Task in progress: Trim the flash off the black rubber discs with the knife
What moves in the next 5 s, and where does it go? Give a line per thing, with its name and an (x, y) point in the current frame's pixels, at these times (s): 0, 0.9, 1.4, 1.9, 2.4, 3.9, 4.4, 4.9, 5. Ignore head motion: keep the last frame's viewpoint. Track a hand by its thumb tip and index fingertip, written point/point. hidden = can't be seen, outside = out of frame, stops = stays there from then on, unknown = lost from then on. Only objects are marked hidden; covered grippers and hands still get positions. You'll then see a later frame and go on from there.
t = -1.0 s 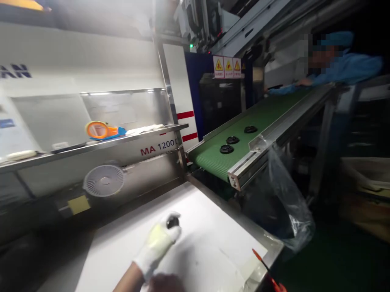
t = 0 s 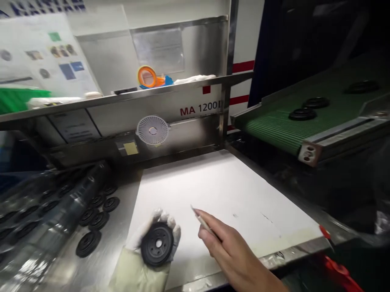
white utility knife: (204, 224) (185, 255) (187, 263) (187, 263) (184, 268) (185, 269) (178, 262) (173, 255) (176, 257)
black rubber disc: (157, 244) (151, 249) (151, 248) (151, 251) (150, 249) (145, 254) (154, 254) (144, 252) (142, 254)
left hand: (159, 218)/(159, 212) (145, 226)/(145, 222) (145, 226)/(146, 222) (145, 228)/(146, 223) (144, 228)/(144, 224) (139, 229)/(142, 225) (141, 227)/(146, 225) (135, 235)/(142, 220) (135, 234)/(141, 222)
right hand: (206, 231)/(196, 218) (169, 245)/(171, 256) (167, 251)/(171, 266) (168, 252)/(171, 265) (165, 255)/(167, 269) (165, 257)/(168, 270) unknown

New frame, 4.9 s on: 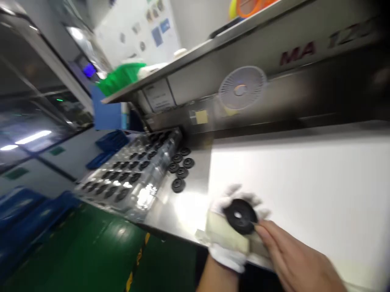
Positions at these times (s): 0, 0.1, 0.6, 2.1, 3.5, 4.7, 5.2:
white utility knife: (280, 237) (288, 242) (295, 267) (299, 268) (292, 271) (313, 258) (312, 249)
black rubber disc: (241, 217) (238, 217) (242, 218) (239, 220) (236, 219) (227, 221) (231, 220)
left hand: (231, 198)/(236, 186) (230, 198)/(234, 188) (233, 195)/(233, 187) (230, 195)/(232, 191) (227, 197)/(225, 189) (214, 200)/(219, 189) (217, 214)/(223, 189)
right hand: (261, 232)/(258, 236) (265, 231)/(262, 239) (259, 240)/(258, 251) (261, 238)/(261, 249) (253, 242)/(251, 252) (305, 248)/(289, 220) (334, 242)/(314, 209)

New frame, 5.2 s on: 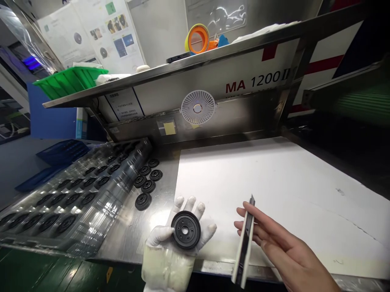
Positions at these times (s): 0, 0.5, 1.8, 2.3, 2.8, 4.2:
white utility knife: (244, 242) (301, 251) (245, 240) (251, 259) (247, 260) (255, 236)
black rubber disc: (185, 230) (188, 233) (200, 277) (199, 280) hidden (191, 259)
left hand: (173, 227)/(180, 199) (172, 215)/(194, 207) (202, 251)/(216, 265) (188, 253)/(204, 266) unknown
right hand: (256, 232)/(246, 207) (259, 229)/(252, 226) (221, 245)/(224, 245) (219, 261)/(225, 267) (217, 264)/(223, 272) (220, 242)/(220, 236)

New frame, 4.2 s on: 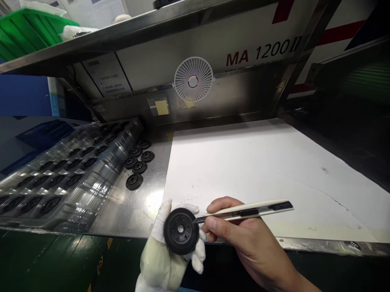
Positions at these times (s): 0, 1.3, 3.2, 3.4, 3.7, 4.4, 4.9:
white utility knife: (245, 212) (237, 220) hidden hidden (234, 151) (202, 216) (202, 229)
black rubber disc: (181, 231) (183, 243) hidden (134, 193) stops
black rubber disc: hidden hidden hidden (289, 112) (161, 196) (159, 212) (162, 208)
left hand: (171, 206)/(198, 214) (177, 209)/(200, 237) outside (307, 95)/(288, 91) (162, 176)/(163, 178) (156, 191)/(156, 186) (156, 191)/(156, 182)
right hand: (210, 218)/(209, 212) (198, 223)/(201, 227) unknown

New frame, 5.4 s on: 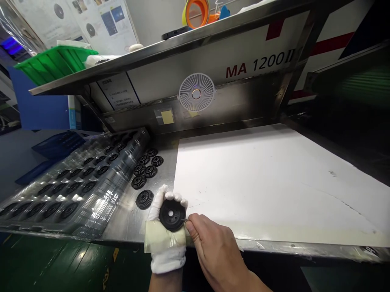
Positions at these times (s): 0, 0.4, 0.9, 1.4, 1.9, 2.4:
right hand: (190, 222)/(192, 233) (189, 223)/(192, 234) (186, 227)/(189, 237) (190, 226)/(191, 236) (185, 228)/(186, 237) (189, 228)/(190, 238)

